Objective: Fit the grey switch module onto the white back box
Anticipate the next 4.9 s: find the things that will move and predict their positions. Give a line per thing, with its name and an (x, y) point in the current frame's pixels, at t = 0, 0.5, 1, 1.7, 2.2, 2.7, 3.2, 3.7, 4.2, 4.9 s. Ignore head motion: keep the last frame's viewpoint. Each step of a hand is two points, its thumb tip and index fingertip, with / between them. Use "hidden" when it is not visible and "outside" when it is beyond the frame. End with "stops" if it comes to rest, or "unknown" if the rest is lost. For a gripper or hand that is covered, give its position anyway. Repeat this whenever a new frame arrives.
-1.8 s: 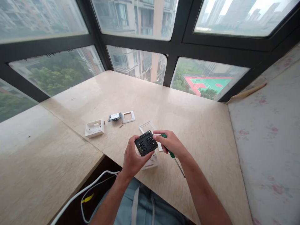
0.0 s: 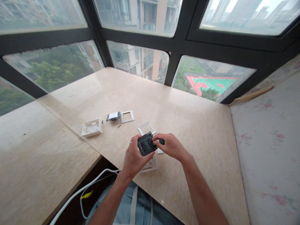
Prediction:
grey switch module: (147, 144) (145, 145) (141, 143) (128, 137) (137, 140) (146, 141) (147, 140) (145, 142) (128, 139) (124, 139)
green-handled screwdriver: (162, 142) (158, 145) (162, 142) (156, 142) (153, 147) (151, 151) (149, 153) (154, 150) (162, 142) (162, 140)
small metal screw: hidden (153, 141) (155, 141) hidden hidden hidden hidden hidden hidden (137, 140)
left hand: (151, 151)/(142, 137) (150, 152)/(141, 138) (145, 148)/(135, 136) (136, 141)/(121, 133) (144, 145)/(133, 133) (145, 147)/(143, 136) (143, 148)/(143, 136) (145, 147)/(141, 135) (134, 142)/(121, 134) (130, 142)/(117, 133)
right hand: (155, 142)/(152, 142) (154, 142)/(154, 145) (160, 142)/(159, 144) (151, 139)/(148, 135) (145, 145)/(142, 141) (145, 148)/(143, 150) (145, 150)/(145, 153) (150, 148)/(149, 151) (162, 143)/(160, 145) (156, 139)/(156, 137)

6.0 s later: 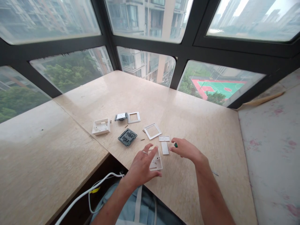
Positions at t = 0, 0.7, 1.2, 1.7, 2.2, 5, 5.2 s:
white back box with cable slot: (155, 160) (118, 145) (102, 143) (103, 139) (94, 143) stops
green-handled screwdriver: (176, 145) (171, 145) (162, 147) (164, 150) (148, 137) (140, 127) (139, 127)
thin white switch frame: (153, 131) (153, 131) (153, 131) (153, 131) (148, 123) (148, 120) (148, 120)
white rocker cover: (164, 139) (164, 139) (164, 139) (164, 139) (150, 131) hidden hidden
white rocker cover: (165, 148) (165, 148) (153, 152) (152, 151) (140, 137) (133, 132) (134, 131)
left hand: (161, 175)/(158, 148) (124, 149)/(117, 135) (109, 144)/(104, 135) (109, 140)/(105, 132) (123, 153)/(125, 147) unknown
right hand: (171, 148)/(171, 145) (167, 148)/(169, 144) (157, 146)/(160, 144) (155, 154)/(160, 142) (142, 141)/(145, 136) (140, 130)/(137, 124) (139, 129)/(136, 125)

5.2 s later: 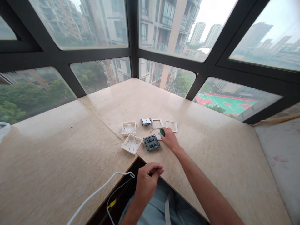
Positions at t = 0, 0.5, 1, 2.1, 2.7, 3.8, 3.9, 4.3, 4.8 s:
grey switch module: (151, 142) (151, 142) (151, 142) (151, 136) stops
white back box with cable slot: (132, 144) (132, 144) hidden (137, 131) stops
white back box: (129, 128) (129, 128) hidden (129, 122) stops
green-handled screwdriver: (163, 133) (164, 135) (169, 138) stops
left hand: (163, 168)/(164, 168) (136, 155)/(124, 148) unknown
right hand: (163, 135)/(160, 130) (164, 139)/(162, 130) (156, 151)/(148, 142) (206, 161)/(201, 158) (208, 162)/(205, 160) (210, 161)/(206, 160) (210, 161)/(206, 160) (211, 162)/(207, 160) (217, 166)/(213, 166)

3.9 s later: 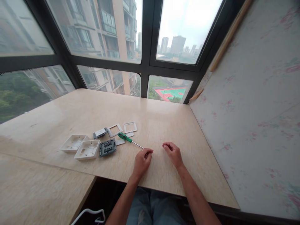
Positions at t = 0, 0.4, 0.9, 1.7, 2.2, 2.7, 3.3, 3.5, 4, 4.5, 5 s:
white back box with cable slot: (87, 150) (87, 150) (87, 150) (87, 150) (87, 150) (87, 150) (87, 150) (87, 150) (88, 151) (85, 152) (152, 146)
left hand: (149, 153)/(153, 152) (149, 153)/(153, 152) (149, 153)/(153, 152) (149, 153)/(153, 152) (149, 154)/(153, 153) (148, 157)/(151, 155) (113, 159)/(116, 157) (91, 158)/(89, 153) (91, 159)/(92, 156) (90, 162)/(90, 160) (152, 157)/(155, 155)

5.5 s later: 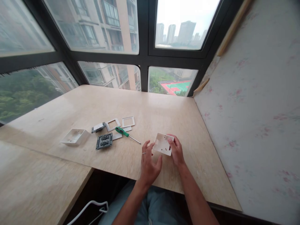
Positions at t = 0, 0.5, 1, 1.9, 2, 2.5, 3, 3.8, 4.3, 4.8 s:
white back box with cable slot: (163, 144) (161, 150) (162, 144) (161, 152) (161, 152) (161, 154) (162, 154) (162, 151) stops
left hand: (158, 155)/(155, 144) (160, 161)/(150, 140) (164, 156)/(151, 142) (160, 163)/(155, 142) (160, 164)/(155, 142) (159, 165)/(157, 143) (159, 165)/(157, 143) (152, 153)/(152, 145) (162, 164)/(153, 144) (154, 157)/(151, 144)
right hand: (168, 138)/(166, 137) (167, 139)/(161, 137) (164, 142)/(165, 134) (164, 141)/(162, 141) (164, 141)/(163, 140) (164, 141)/(162, 141) (164, 141)/(163, 141) (172, 139)/(170, 138) (166, 141)/(166, 138) (174, 140)/(171, 139)

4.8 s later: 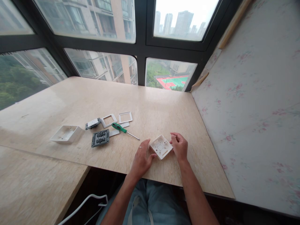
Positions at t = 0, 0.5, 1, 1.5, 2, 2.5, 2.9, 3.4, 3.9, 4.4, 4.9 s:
left hand: (153, 153)/(150, 140) (158, 157)/(154, 141) (155, 157)/(154, 141) (154, 157)/(152, 141) (154, 157)/(153, 142) (155, 157)/(155, 142) stops

